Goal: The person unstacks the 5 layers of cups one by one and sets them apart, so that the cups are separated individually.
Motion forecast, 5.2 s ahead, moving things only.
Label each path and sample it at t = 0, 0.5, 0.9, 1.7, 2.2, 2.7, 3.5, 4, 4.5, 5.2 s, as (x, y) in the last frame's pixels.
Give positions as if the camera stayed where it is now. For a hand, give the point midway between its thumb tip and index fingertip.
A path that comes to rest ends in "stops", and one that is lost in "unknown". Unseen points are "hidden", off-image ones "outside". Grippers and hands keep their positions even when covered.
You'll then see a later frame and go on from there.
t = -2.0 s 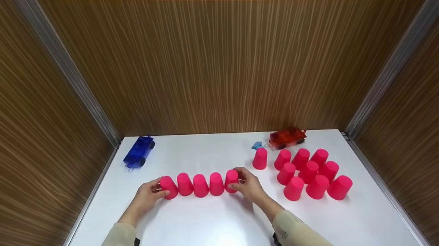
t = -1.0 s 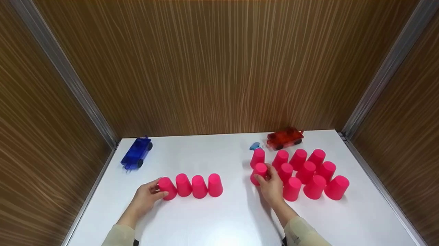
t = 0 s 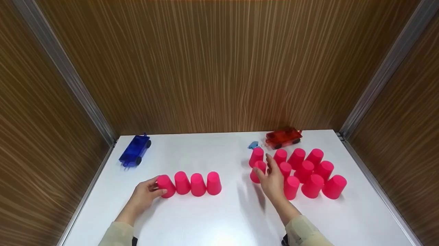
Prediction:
pink plastic cup: (214, 183) (214, 183) (214, 183) (216, 183) (220, 185) (232, 186) (260, 189) stops
right hand: (263, 159) (238, 162) (221, 174) (218, 175) (223, 177) (236, 178) (265, 182) (270, 180) (272, 177) (220, 166)

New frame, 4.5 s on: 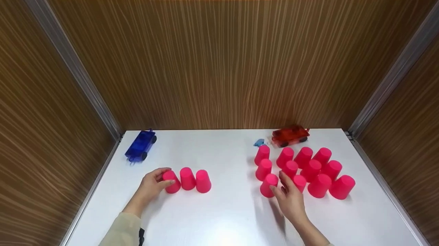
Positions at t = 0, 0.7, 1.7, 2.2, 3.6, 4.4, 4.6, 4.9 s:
pink plastic cup: (203, 181) (203, 181) (202, 181) (207, 181) (238, 159) stops
right hand: (278, 176) (225, 163) (203, 173) (208, 173) (241, 152) (230, 144) (216, 150) (200, 161)

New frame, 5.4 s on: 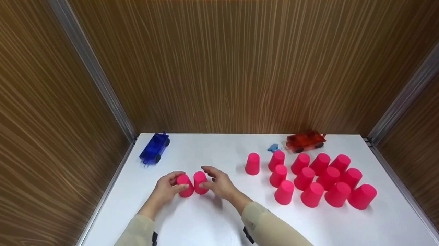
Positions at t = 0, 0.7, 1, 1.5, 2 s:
pink plastic cup: (200, 182) (220, 187) (240, 189) (253, 193) (256, 195)
pink plastic cup: (185, 186) (185, 185) (185, 186) (190, 182) (220, 172)
left hand: (190, 177) (191, 177) (190, 177) (195, 172) (227, 165)
right hand: (204, 173) (222, 179) (242, 181) (256, 185) (260, 188)

